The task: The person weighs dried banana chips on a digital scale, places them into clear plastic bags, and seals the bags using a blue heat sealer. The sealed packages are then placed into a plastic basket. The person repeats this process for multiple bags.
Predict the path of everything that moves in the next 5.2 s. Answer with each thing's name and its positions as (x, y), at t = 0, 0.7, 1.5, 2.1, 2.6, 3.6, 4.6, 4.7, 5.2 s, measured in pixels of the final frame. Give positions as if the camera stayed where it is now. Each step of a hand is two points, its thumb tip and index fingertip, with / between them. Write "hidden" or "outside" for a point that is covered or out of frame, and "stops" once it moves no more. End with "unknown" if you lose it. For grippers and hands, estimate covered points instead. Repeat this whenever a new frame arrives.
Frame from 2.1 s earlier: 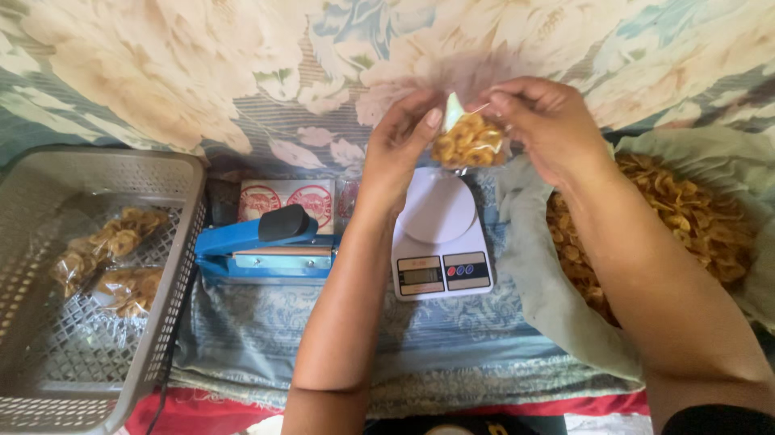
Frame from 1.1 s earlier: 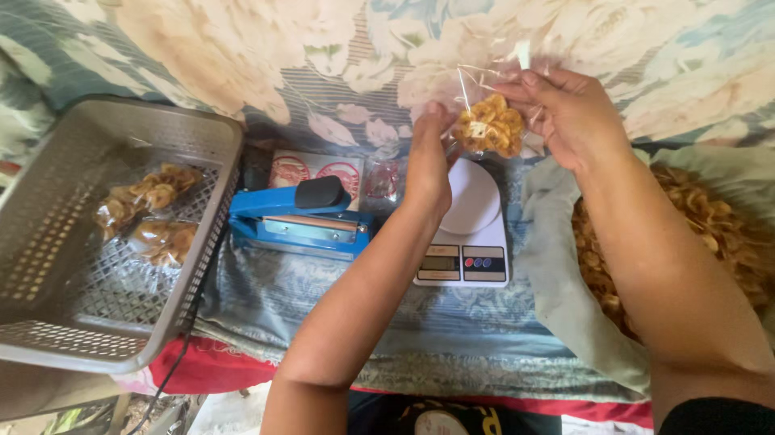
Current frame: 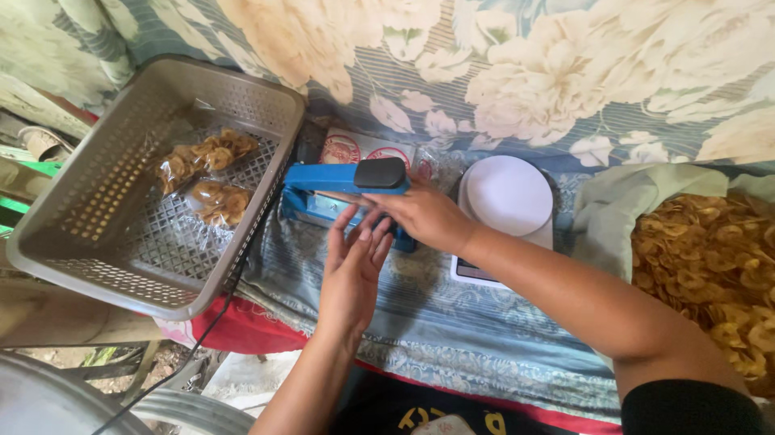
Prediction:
clear plastic bag of banana chips: hidden hidden (352, 187) (353, 174) (356, 173) (363, 175) (354, 205) (355, 207) (354, 193)
blue heat sealer lever: (349, 178) (349, 178) (349, 178) (338, 190) (336, 190) (338, 193) (336, 185) stops
left hand: (364, 234)/(356, 207) (362, 240)/(348, 217) (365, 235)/(331, 213) (363, 234)/(327, 211) (360, 235)/(313, 216) (336, 222)/(346, 234) (355, 226)/(340, 217) stops
right hand: (388, 207)/(366, 188) (389, 234)/(363, 197) (396, 165)/(371, 143) (395, 219)/(380, 198) (400, 220)/(380, 198) (405, 224)/(383, 201) (392, 207)/(372, 187) (384, 201)/(365, 182) (385, 207)/(363, 186)

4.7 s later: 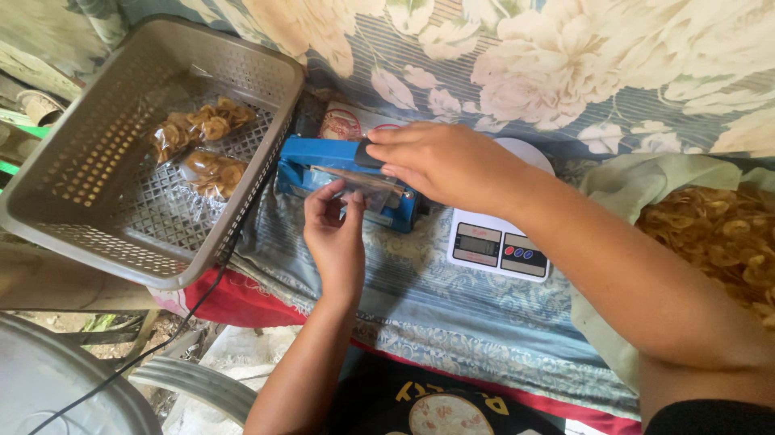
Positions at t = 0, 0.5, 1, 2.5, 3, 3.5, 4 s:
clear plastic bag of banana chips: (358, 179) (359, 164) (358, 166) (362, 146) stops
left hand: (359, 195)/(344, 186) (358, 196)/(338, 186) (360, 198)/(337, 188) (341, 191)/(349, 206) (346, 191)/(353, 204) (347, 190)/(357, 203) (349, 185)/(357, 199)
right hand: (390, 174)/(371, 152) (391, 180)/(369, 157) (388, 174)/(364, 148) (397, 196)/(374, 168) (396, 196)/(375, 168) (396, 195)/(374, 167) (387, 181)/(368, 152)

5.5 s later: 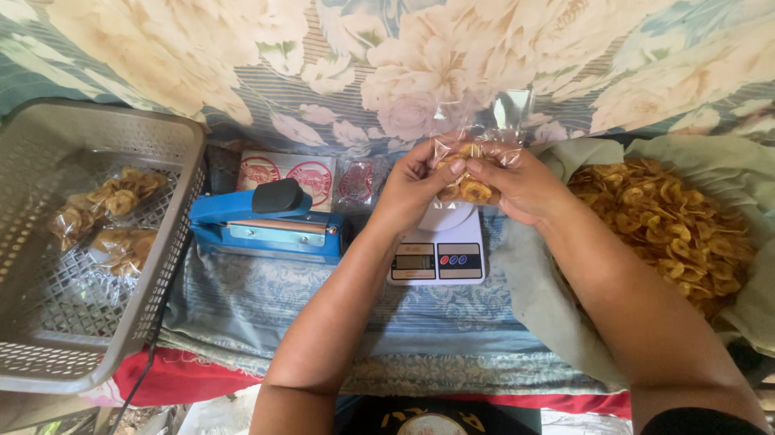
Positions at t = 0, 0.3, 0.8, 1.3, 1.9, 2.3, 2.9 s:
clear plastic bag of banana chips: (472, 163) (457, 168) (454, 156) (461, 155) (453, 160) (449, 163) (366, 155)
left hand: (460, 166)/(463, 137) (433, 145)/(448, 141) (422, 134)/(437, 135) (446, 153)/(448, 135) (433, 141)/(441, 135) (427, 139)/(440, 134) (335, 243)/(324, 223)
right hand: (471, 164)/(454, 153) (474, 167)/(456, 154) (483, 140)/(463, 138) (467, 159)/(457, 141) (468, 157)/(458, 144) (476, 141)/(463, 138) (376, 129)/(374, 128)

